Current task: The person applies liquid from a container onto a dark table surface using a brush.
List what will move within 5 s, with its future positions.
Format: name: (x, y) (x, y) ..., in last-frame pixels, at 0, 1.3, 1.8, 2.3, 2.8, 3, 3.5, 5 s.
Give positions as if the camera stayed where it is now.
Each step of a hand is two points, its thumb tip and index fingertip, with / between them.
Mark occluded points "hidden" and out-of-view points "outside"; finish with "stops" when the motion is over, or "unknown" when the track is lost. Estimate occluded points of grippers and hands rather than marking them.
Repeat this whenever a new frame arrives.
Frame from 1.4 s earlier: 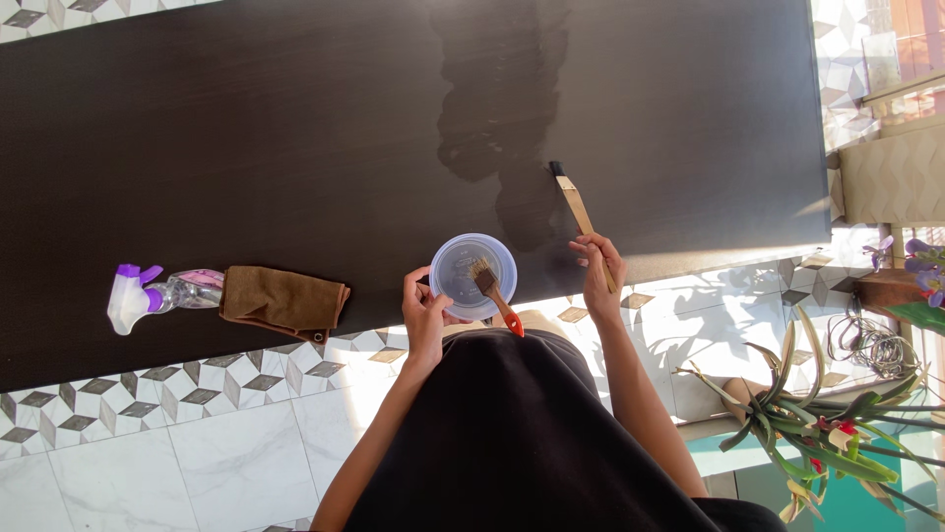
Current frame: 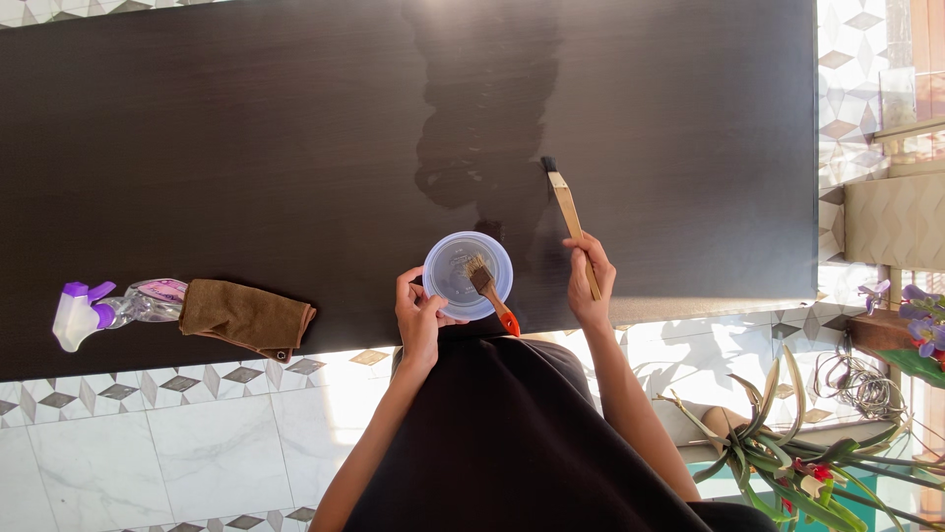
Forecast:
clear round plastic container: (468, 275) (479, 260) (479, 255) (480, 252) (479, 245) (478, 245) (478, 237) (463, 241)
long wooden brush with black bristles: (571, 223) (586, 197) (585, 178) (577, 171) (578, 159) (591, 145) (584, 127) (572, 82)
small brush with red-tipped handle: (495, 300) (505, 285) (506, 280) (509, 278) (508, 270) (507, 268) (506, 262) (492, 263)
left hand: (443, 299)/(429, 269) (452, 282)/(438, 254) (453, 278)/(440, 249) (453, 277)/(441, 246) (452, 271)/(437, 239) (450, 269)/(435, 238) (449, 260)/(436, 231) (436, 264)/(422, 236)
right hand: (581, 247)/(566, 245) (591, 220)/(578, 221) (590, 202)/(576, 203) (586, 197)/(571, 198) (590, 183)/(574, 186) (597, 170)/(580, 171) (590, 154)/(574, 153) (576, 109)/(558, 107)

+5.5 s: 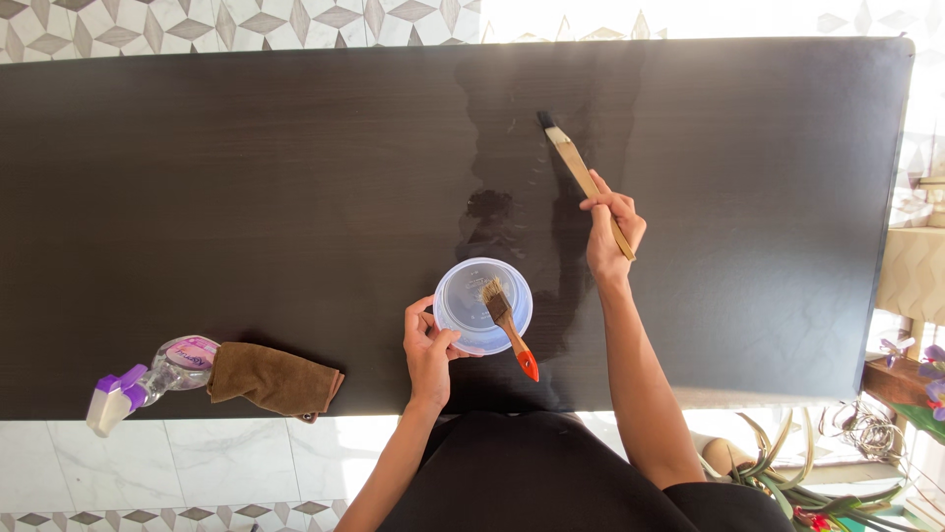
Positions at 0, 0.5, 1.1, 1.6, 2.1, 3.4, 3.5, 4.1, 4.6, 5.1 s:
clear round plastic container: (483, 306) (486, 316) (487, 328) (488, 341) (482, 360) (460, 361) (459, 358) (456, 354) (455, 350) (455, 343)
long wooden brush with black bristles: (586, 182) (599, 211) (584, 246) (590, 268) (571, 285) (563, 339) (568, 337) (555, 317) (547, 325) (565, 327)
small brush with red-tipped handle: (511, 331) (512, 342) (516, 352) (516, 365) (509, 383) (484, 386) (483, 384) (479, 382) (480, 380) (481, 370)
left hand: (455, 330)/(442, 299) (456, 340)/(444, 307) (459, 353)/(446, 321) (462, 368)/(446, 335) (456, 385)/(442, 353) (433, 384)/(424, 347) (432, 381)/(421, 346) (427, 375)/(416, 339) (426, 373)/(417, 336) (427, 366)/(418, 331)
right hand: (599, 204)/(582, 205) (606, 230)/(588, 232) (598, 262)/(581, 264) (602, 288)/(584, 288) (588, 311)/(573, 313) (575, 358)/(558, 358) (577, 358)/(561, 355) (564, 345)/(550, 341) (561, 346)/(545, 344) (574, 347)/(555, 344)

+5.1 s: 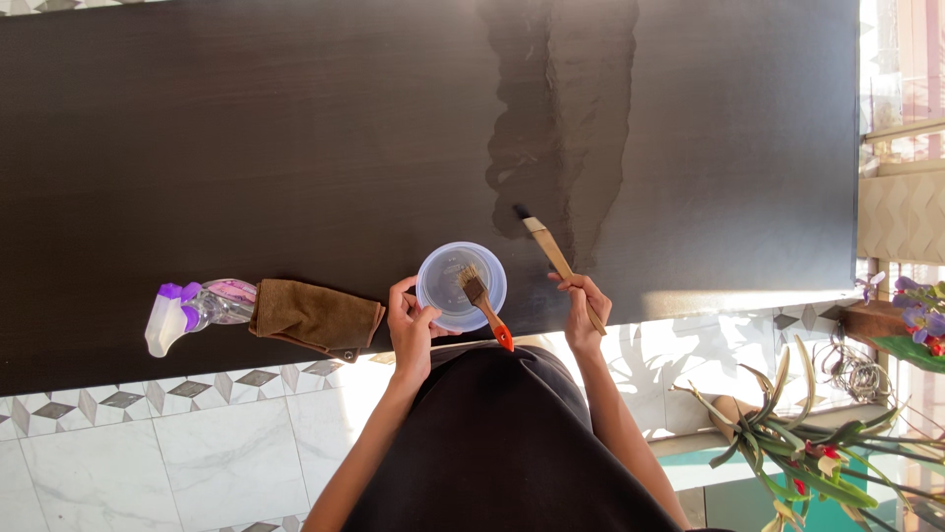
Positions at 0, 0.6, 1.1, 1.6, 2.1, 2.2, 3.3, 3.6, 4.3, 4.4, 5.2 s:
clear round plastic container: (461, 287) (470, 284) (464, 272) (460, 266) (449, 264) (449, 263) (447, 260) (446, 259) (454, 252) (454, 251) (453, 243)
long wooden brush with black bristles: (561, 266) (558, 244) (548, 214) (538, 221) (552, 254) (559, 253) (551, 253) (542, 244) (534, 218) (539, 230) (540, 210)
small brush with red-tipped handle: (487, 310) (497, 306) (494, 290) (489, 286) (477, 286) (477, 286) (475, 285) (474, 282) (480, 276) (481, 274) (481, 266)
left hand: (436, 310)/(423, 280) (447, 306)/(433, 277) (444, 295)/(427, 270) (440, 289)/(424, 262) (427, 287)/(409, 258) (424, 287)/(410, 259) (423, 284)/(410, 255) (424, 282)/(409, 253) (429, 276)/(413, 246) (429, 274)/(414, 246) (429, 266)/(414, 237)
right hand: (571, 283)/(554, 284) (569, 266)/(554, 262) (563, 240)/(548, 233) (558, 241)/(543, 237) (574, 267)/(556, 270) (579, 266)/(560, 268) (567, 265)/(553, 275) (564, 256)/(548, 267) (554, 239)/(537, 238) (558, 242)/(540, 245) (562, 224)/(541, 224)

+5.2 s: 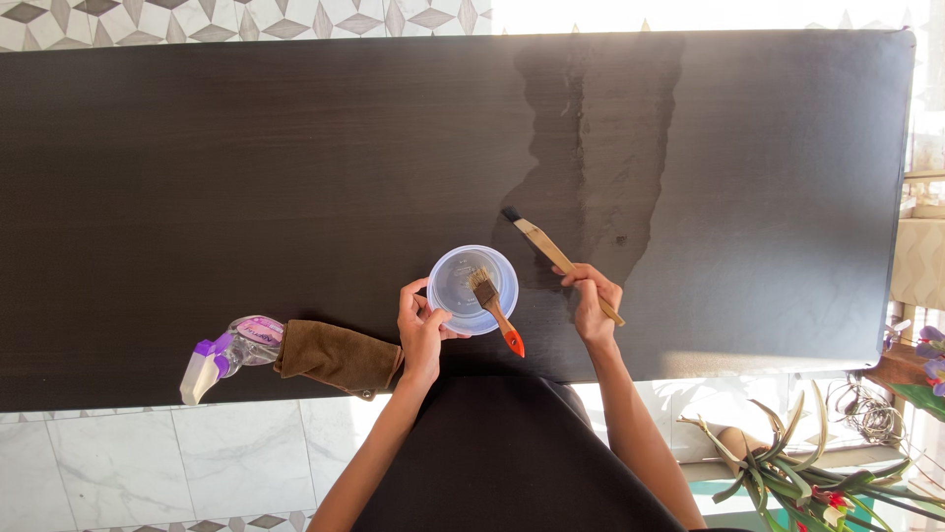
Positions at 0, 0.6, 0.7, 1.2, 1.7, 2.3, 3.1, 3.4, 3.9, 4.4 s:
clear round plastic container: (472, 290) (471, 282) (471, 280) (470, 274) (469, 267) (478, 259) (473, 253) (471, 252) stops
long wooden brush with black bristles: (563, 262) (568, 234) (555, 236) (576, 242) (583, 217) (576, 218) (568, 189) (554, 164) (559, 154) (559, 134)
small brush with red-tipped handle: (499, 315) (496, 307) (496, 306) (494, 300) (495, 293) (502, 283) (498, 281) stops
left hand: (447, 312)/(434, 280) (444, 304)/(433, 274) (443, 302)/(431, 271) (442, 296)/(430, 266) (441, 289)/(427, 259) (451, 280)/(439, 251) (446, 277)/(434, 247) (442, 275)/(431, 245) (439, 274)/(427, 246) (438, 280)/(424, 252)
right hand: (584, 278)/(563, 276) (584, 257)/(565, 254) (577, 258)/(557, 254) (592, 257)/(572, 257) (592, 240)/(575, 235) (595, 238)/(576, 237) (588, 206)/(566, 208) (575, 189)/(555, 185) (571, 170)/(550, 165) (568, 155)/(550, 151)

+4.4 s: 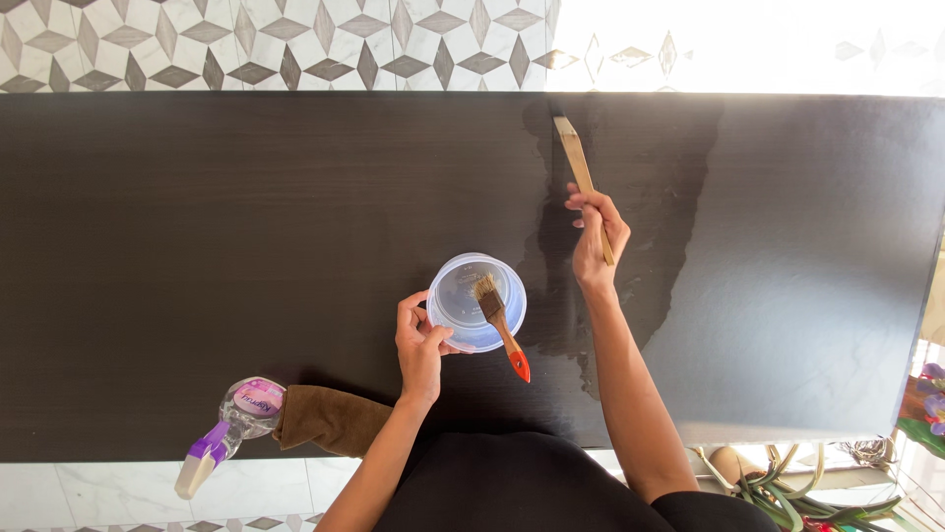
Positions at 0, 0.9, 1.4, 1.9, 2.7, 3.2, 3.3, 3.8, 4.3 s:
long wooden brush with black bristles: (585, 182) (560, 170) (551, 180) (588, 188) (590, 190) (605, 206) (592, 202) (601, 223) (574, 241)
right hand: (593, 205)/(573, 198) (573, 198)/(557, 193) (569, 205)/(550, 204) (597, 215)/(577, 211) (605, 217)/(586, 215) (614, 227)/(593, 226) (608, 229)/(589, 228) (615, 238)/(591, 240) (600, 259)/(582, 259)

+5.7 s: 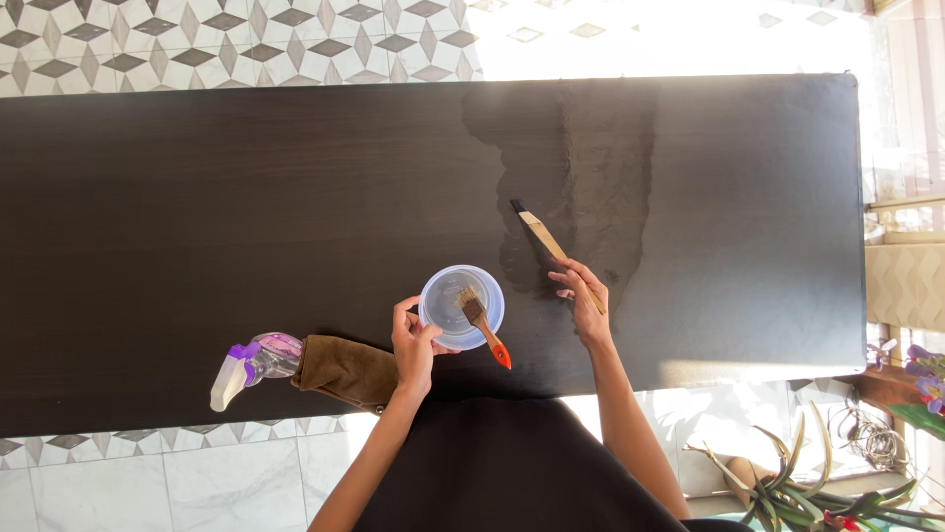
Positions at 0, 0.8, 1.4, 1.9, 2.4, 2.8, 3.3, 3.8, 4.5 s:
clear round plastic container: (461, 307) (455, 323) (452, 329) (456, 335) (461, 341) (471, 350) (494, 363) (501, 367) (509, 360)
long wooden brush with black bristles: (558, 254) (564, 282) (578, 304) (566, 317) (559, 335) (563, 346) (590, 347) (605, 337) (582, 320)
small brush with red-tipped handle: (486, 330) (477, 348) (474, 355) (474, 362) (480, 369) (492, 374) (519, 387) (526, 392) (534, 381)
left hand: (437, 327)/(425, 297) (429, 343)/(418, 309) (426, 348)/(417, 316) (428, 352)/(422, 316) (434, 356)/(428, 322) (445, 369)/(435, 336) (472, 385)/(459, 353) (479, 393)/(465, 361) (486, 384)/(470, 352)
right hand: (575, 273)/(562, 264) (580, 296)/(565, 292) (591, 317)/(576, 312) (578, 335)/(564, 329) (574, 350)/(559, 345) (579, 359)/(563, 355) (606, 362)/(588, 359) (622, 356)/(604, 350) (599, 331)/(583, 332)

